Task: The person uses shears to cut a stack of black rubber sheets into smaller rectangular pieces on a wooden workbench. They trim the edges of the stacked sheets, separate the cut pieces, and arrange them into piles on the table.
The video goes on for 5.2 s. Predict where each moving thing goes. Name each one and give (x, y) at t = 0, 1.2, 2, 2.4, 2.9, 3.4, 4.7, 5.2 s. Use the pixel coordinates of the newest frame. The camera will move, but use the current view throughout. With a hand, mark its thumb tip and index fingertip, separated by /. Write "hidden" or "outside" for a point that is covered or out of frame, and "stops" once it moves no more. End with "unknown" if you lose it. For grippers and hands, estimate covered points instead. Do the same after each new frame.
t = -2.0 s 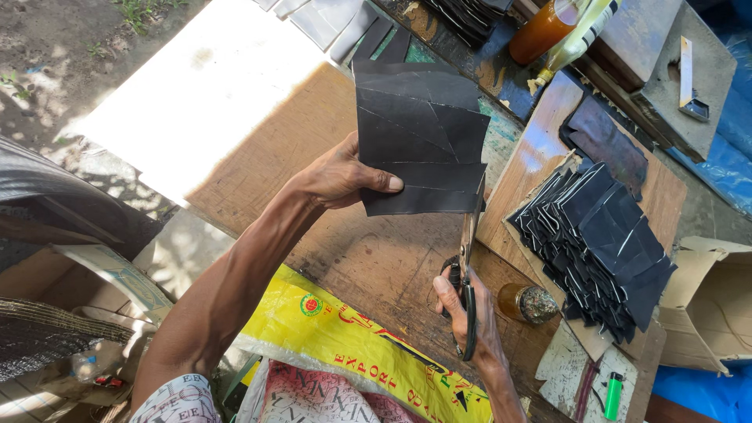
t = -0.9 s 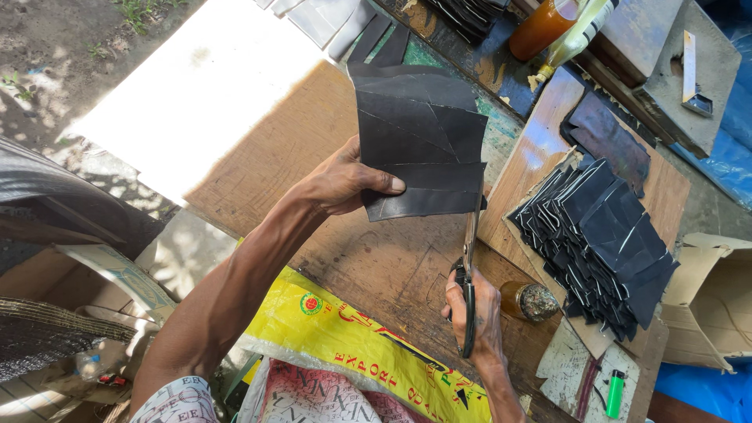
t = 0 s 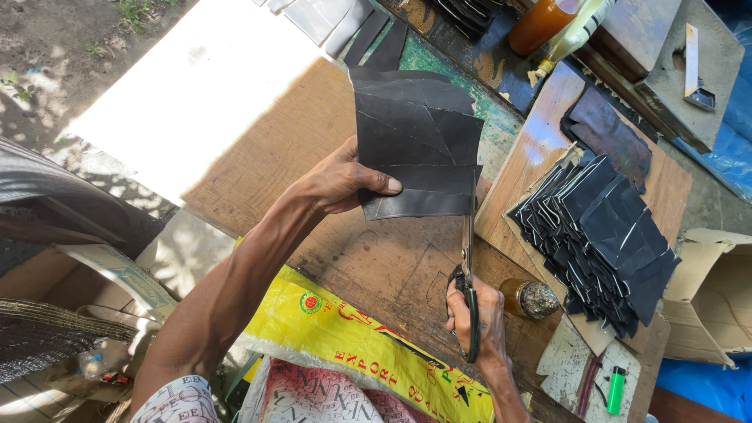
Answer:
black patchwork rubber sheet: (416, 143) (417, 147) (412, 164) (411, 166) (404, 156) (417, 180) (414, 187) (419, 193)
black-handled shears: (466, 263) (463, 265) (461, 269) (457, 271) (456, 274) (461, 293) stops
left hand: (393, 186)/(399, 130) (400, 189)/(408, 144) (399, 197)/(404, 152) (397, 198)/(401, 155) (394, 180)/(395, 139) (400, 207)/(410, 170) (399, 210)/(409, 177) (397, 205)/(407, 175)
right hand: (453, 287)/(448, 299) (447, 285)/(445, 296) (451, 294)/(446, 307) (443, 294)/(444, 315) (439, 296)/(443, 318) (444, 289)/(442, 297) (445, 289)/(441, 306) (443, 291)/(441, 309)

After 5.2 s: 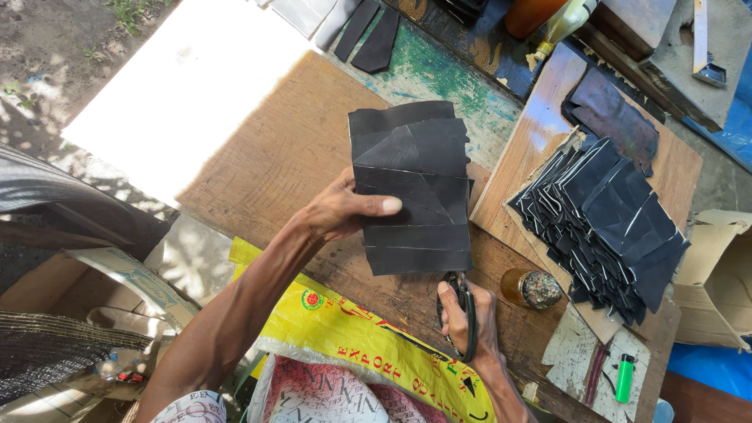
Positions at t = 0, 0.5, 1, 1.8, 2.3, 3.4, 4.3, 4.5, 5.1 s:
black patchwork rubber sheet: (412, 188) (418, 194) (419, 199) (417, 202) (414, 206) (418, 221) (423, 223) (421, 225) (422, 242)
black-handled shears: (457, 282) (468, 302) (470, 307) (474, 304) (474, 302) (478, 320) (478, 319) (474, 337) (472, 345)
left hand: (390, 201)/(400, 170) (401, 208)/(414, 178) (402, 215)/(415, 179) (401, 214)/(413, 181) (399, 201)/(406, 166) (403, 213)/(413, 186) (402, 210)/(414, 194) (404, 213)/(412, 196) (409, 231)/(417, 205)
right hand: (442, 285)/(441, 303) (450, 284)/(448, 296) (450, 286)/(447, 295) (452, 294)/(446, 298) (450, 298)/(447, 305) (461, 301)/(454, 289) (455, 301)/(447, 304) (450, 295)/(448, 297) (458, 284)/(452, 281)

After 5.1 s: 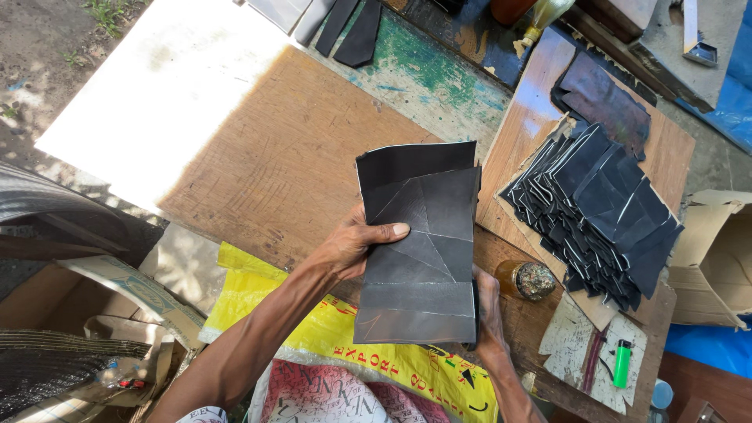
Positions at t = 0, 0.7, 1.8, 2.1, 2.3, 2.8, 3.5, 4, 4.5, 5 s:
black patchwork rubber sheet: (418, 240) (427, 238) (418, 239) (418, 239) (415, 239) (407, 240) (359, 224) (343, 197) (343, 197) (364, 220)
black-handled shears: (472, 341) (467, 344) (469, 260) (468, 260) (467, 260) (459, 261) (516, 276) (531, 297) (552, 304) (463, 268)
left hand: (404, 229)/(412, 202) (402, 217)/(416, 207) (407, 242)/(414, 219) (405, 240)/(410, 218) (402, 238)/(410, 219) (393, 235)/(399, 215) (390, 182)/(378, 140) (452, 211)/(459, 202) (447, 263)/(464, 215) (340, 187)/(308, 142)
right hand: (456, 280)/(451, 277) (446, 294)/(459, 287) (457, 273)/(451, 283) (455, 273)/(451, 287) (453, 273)/(449, 288) (443, 271)/(443, 294) (492, 296)/(487, 320) (501, 313)/(498, 328) (510, 328)/(503, 344) (456, 286)/(474, 293)

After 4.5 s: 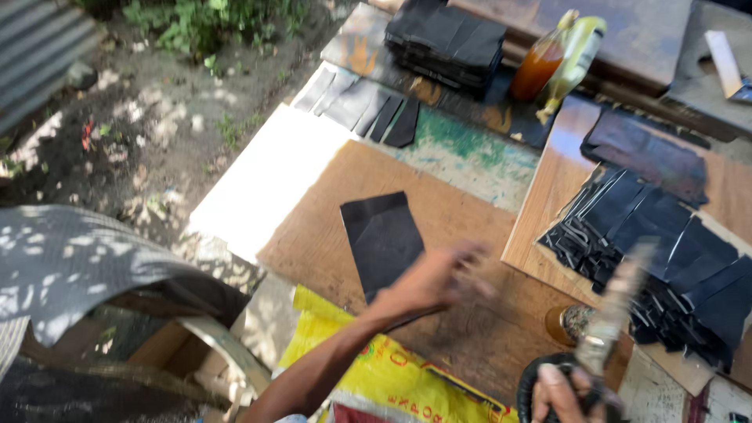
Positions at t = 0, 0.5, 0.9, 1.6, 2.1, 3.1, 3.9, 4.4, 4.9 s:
black patchwork rubber sheet: (383, 247) (399, 262) (438, 156) (458, 34) (457, 47) stops
black-handled shears: (597, 347) (501, 308) (486, 275) (454, 303) (459, 285) (493, 312) stops
left hand: (471, 297)/(484, 252) (378, 234)/(353, 201) (403, 168)/(401, 131) (431, 48)/(414, 25) (415, 47)/(406, 28) (624, 224)/(631, 209) (371, 127)/(369, 125) (311, 115)/(305, 110) (315, 118)/(307, 113)
right hand: (548, 371)/(545, 391) (488, 324)/(513, 336) (478, 292)/(505, 287) (452, 317)/(476, 297) (460, 320)/(476, 293) (696, 282)/(698, 276) (510, 166)/(506, 166) (403, 161)/(401, 157) (366, 145)/(358, 136)

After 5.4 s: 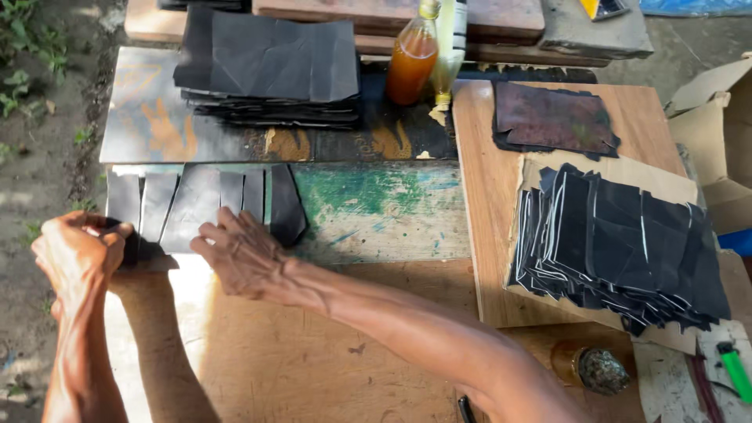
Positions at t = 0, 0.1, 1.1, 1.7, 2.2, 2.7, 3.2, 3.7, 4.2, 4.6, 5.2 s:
narrow notched black rubber strip: (123, 211) (110, 193) (107, 217) (40, 297) outside outside outside outside stops
tapered black rubber strip: (156, 209) (156, 209) (156, 209) (135, 248) (341, 374) outside outside (405, 421) outside stops
left hand: (121, 228)/(102, 224) (82, 240)/(73, 240) (151, 234)/(116, 218) (134, 266)/(121, 265) (299, 405)/(296, 379) outside/(359, 418) outside/(373, 409) outside/(374, 397) outside/(376, 395) outside/(375, 399) outside/(374, 403)
right hand: (231, 258)/(210, 250) (231, 257)/(214, 248) (220, 271)/(205, 267) (247, 280)/(231, 271) (360, 406)/(364, 376) outside outside/(413, 417) outside/(415, 412) stops

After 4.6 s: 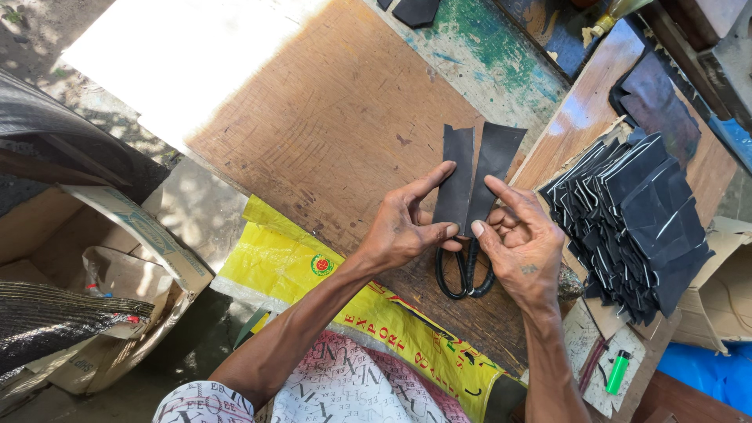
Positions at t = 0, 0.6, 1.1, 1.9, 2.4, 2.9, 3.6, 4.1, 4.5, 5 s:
narrow notched black rubber strip: (454, 180) (452, 179) (452, 179) (452, 184) (450, 187) (452, 196) (451, 199) (458, 197) (454, 202) (455, 209)
tapered black rubber strip: (493, 172) (493, 175) (491, 177) (490, 179) (494, 189) (490, 196) (489, 198) (486, 206) (487, 206) (483, 218)
left hand: (453, 229)/(450, 163) (454, 231)/(451, 163) (452, 217)/(450, 164) (454, 223)/(451, 169) (455, 229)/(453, 168) (453, 217)/(455, 174) (456, 221)/(456, 177) (458, 226)/(467, 179) (459, 218)/(461, 178) (460, 225)/(467, 182)
right hand: (477, 227)/(491, 179) (475, 227)/(492, 181) (471, 231)/(492, 184) (467, 232)/(489, 188) (476, 222)/(490, 191) (473, 230)/(487, 196) (472, 234)/(485, 200) (478, 224)/(491, 192) stops

